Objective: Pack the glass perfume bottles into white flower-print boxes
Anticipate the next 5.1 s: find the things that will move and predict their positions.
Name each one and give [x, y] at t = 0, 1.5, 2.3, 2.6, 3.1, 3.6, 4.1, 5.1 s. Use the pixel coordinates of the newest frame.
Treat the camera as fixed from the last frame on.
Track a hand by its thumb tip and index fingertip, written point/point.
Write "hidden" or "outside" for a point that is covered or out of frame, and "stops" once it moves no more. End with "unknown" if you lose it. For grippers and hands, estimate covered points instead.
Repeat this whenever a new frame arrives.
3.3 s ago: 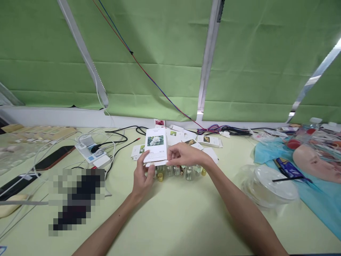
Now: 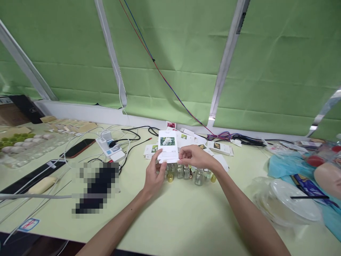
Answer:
white flower-print box: [168, 146] [168, 146] [171, 148] [173, 149] stops
left hand: [165, 161]/[162, 151] [164, 161]/[162, 151] [165, 163]/[165, 153] [168, 164]/[168, 153] stops
right hand: [177, 164]/[182, 163] [177, 165]/[174, 141] [178, 169]/[176, 145] [182, 166]/[181, 147] [185, 164]/[182, 152] [184, 166]/[180, 154] stops

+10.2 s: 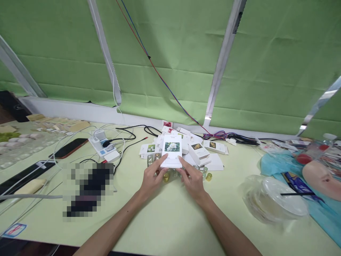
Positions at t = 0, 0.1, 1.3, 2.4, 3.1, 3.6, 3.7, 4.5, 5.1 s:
white flower-print box: [172, 151] [172, 152] [178, 155] [169, 179] [175, 178] [200, 147] [200, 145] [198, 145] [197, 142]
left hand: [166, 167]/[167, 156] [167, 167]/[167, 156] [169, 172]/[167, 155] [162, 172]/[161, 154] [164, 171]/[164, 160] [169, 180]/[168, 189] [172, 183]/[168, 193] [175, 183]/[168, 194] [176, 181]/[168, 193]
right hand: [180, 168]/[178, 157] [180, 169]/[178, 157] [191, 162]/[194, 150] [173, 182]/[178, 167] [181, 177]/[187, 168] [201, 141]/[206, 143] [201, 138]/[204, 142] [194, 138]/[198, 133] [175, 152]/[170, 133]

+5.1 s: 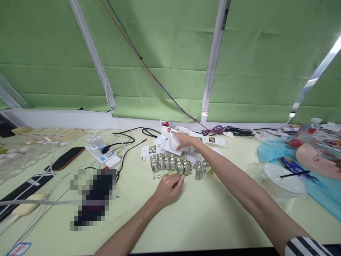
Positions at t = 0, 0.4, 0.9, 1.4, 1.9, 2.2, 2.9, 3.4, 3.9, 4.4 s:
folded white cardboard insert: [175, 144] [173, 142] [177, 133] [189, 151] [189, 163] [189, 163] [183, 165] [183, 164] [182, 166] [183, 171]
left hand: [182, 177]/[176, 189] [183, 177]/[176, 189] [180, 175]/[180, 185] [176, 171]/[180, 176] [178, 175]/[180, 182] [178, 174]/[178, 183] [168, 170]/[173, 179] [167, 164]/[160, 159] [166, 172]/[166, 162] [171, 179]/[170, 162]
right hand: [177, 150]/[170, 132] [174, 149]/[170, 131] [173, 139]/[176, 120] [185, 154]/[194, 139] [190, 165]/[197, 157] [189, 168]/[195, 159] [186, 175]/[192, 161] [185, 177]/[192, 162] [183, 185]/[195, 169] [192, 182]/[196, 162]

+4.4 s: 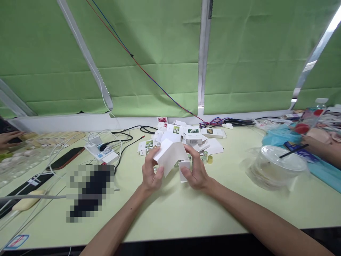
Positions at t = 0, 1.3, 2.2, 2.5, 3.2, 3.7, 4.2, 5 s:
folded white cardboard insert: [173, 156] [179, 167] [180, 166] [182, 160] stops
left hand: [161, 165]/[158, 149] [174, 169]/[173, 154] [175, 169]/[168, 149] [184, 183]/[176, 153] [186, 184]/[180, 157] stops
right hand: [182, 167]/[185, 146] [179, 165]/[175, 150] [181, 161]/[178, 148] [188, 154]/[186, 144] [190, 153]/[185, 144] [189, 154]/[185, 144] [185, 158]/[184, 144] [182, 158]/[185, 145]

